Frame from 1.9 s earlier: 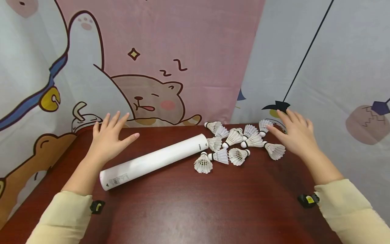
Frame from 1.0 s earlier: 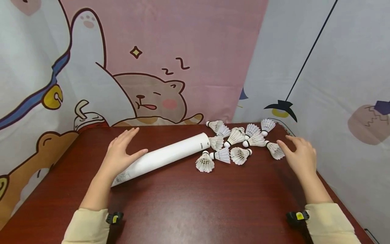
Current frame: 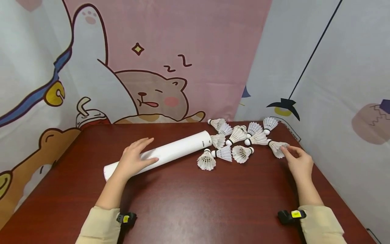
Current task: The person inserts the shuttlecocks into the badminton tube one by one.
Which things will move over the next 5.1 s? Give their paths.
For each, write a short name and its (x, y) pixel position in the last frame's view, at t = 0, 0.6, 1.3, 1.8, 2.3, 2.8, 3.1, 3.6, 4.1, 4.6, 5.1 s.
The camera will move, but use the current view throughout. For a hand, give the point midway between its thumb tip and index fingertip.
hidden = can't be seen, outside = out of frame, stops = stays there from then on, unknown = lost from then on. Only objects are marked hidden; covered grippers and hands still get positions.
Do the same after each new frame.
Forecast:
white badminton tube: (158, 157) (158, 157) (159, 157) (158, 157) (159, 153) (161, 150) (164, 148) (167, 147) (167, 150) (166, 152) (164, 155)
white feather shuttlecock: (277, 148) (278, 148) (278, 146) (278, 146) (278, 141) (279, 136) (277, 132) (275, 128) (272, 125) (261, 122) (249, 124)
left hand: (159, 149) (164, 153) (163, 157) (163, 157) (162, 155) (162, 153) (163, 153) (163, 154) (159, 157) (155, 161) (153, 164)
right hand: (290, 147) (284, 148) (285, 148) (291, 147) (291, 143) (293, 138) (292, 135) (292, 133) (290, 131) (281, 128) (268, 130)

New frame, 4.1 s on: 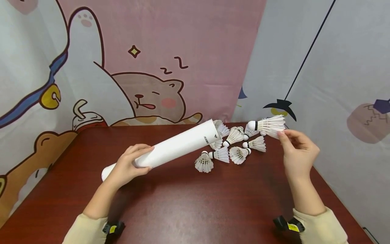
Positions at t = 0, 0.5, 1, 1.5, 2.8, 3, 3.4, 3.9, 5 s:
white badminton tube: (163, 152) (162, 154) (161, 157) (159, 158) stops
white feather shuttlecock: (268, 126) (257, 123) (244, 125) (231, 128) (215, 135) (214, 136) (212, 137) hidden hidden
left hand: (156, 159) (152, 163) (149, 167) (147, 168) stops
right hand: (286, 132) (277, 129) (264, 130) (250, 135) (221, 146) (220, 146) (218, 146) (217, 145) (261, 133)

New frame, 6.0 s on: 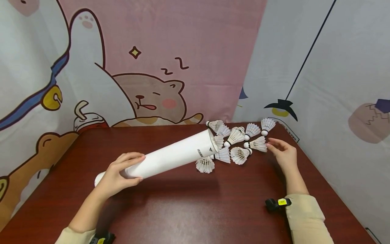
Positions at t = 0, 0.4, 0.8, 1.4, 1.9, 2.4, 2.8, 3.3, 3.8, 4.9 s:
white feather shuttlecock: (257, 144) (257, 144) (256, 144) (258, 143) (257, 136) (255, 128) (248, 126) (237, 131) (226, 136) (216, 142)
right hand: (273, 142) (270, 145) (269, 146) (273, 144) (273, 137) (272, 131) (267, 129) (257, 134) (245, 142) (223, 153)

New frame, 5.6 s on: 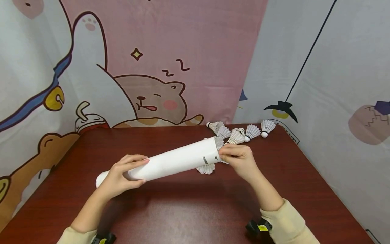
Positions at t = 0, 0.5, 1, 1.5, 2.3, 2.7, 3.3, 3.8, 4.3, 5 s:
white feather shuttlecock: (240, 156) (240, 156) (240, 156) (240, 156) (240, 156) (240, 156) (240, 157) (243, 158) (245, 155) (242, 146)
right hand: (223, 156) (220, 159) (226, 153) (245, 143) (248, 148) (247, 151) (247, 153) (250, 150) (253, 146) (257, 138)

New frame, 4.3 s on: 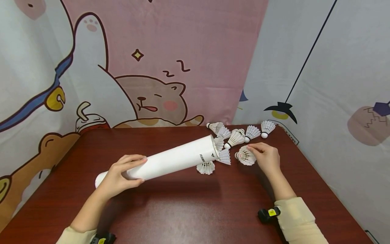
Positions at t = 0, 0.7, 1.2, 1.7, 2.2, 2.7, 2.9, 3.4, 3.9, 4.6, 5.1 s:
white feather shuttlecock: (246, 155) (243, 146) (239, 145) (233, 148) (227, 150) (223, 153) (223, 153) (223, 155) (223, 157) hidden hidden
right hand: (253, 146) (257, 138) (255, 136) (248, 137) (239, 140) (233, 144) (230, 146) (226, 148) (223, 152) (221, 154) (233, 144)

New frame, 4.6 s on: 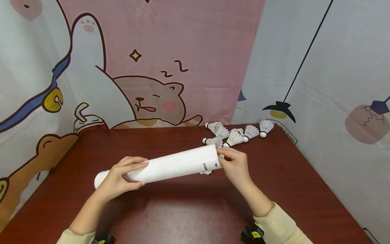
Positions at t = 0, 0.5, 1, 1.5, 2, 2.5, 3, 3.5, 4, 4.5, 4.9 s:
pale lavender-white shuttlecock: (222, 158) (222, 158) (222, 158) (222, 158) (222, 157) (223, 157) (226, 148) (232, 139) (229, 139) (220, 146) (217, 149)
right hand: (219, 153) (231, 143) (236, 146) (233, 153) (231, 157) (232, 156) (237, 148) (247, 141) (246, 142) (236, 150) (229, 155)

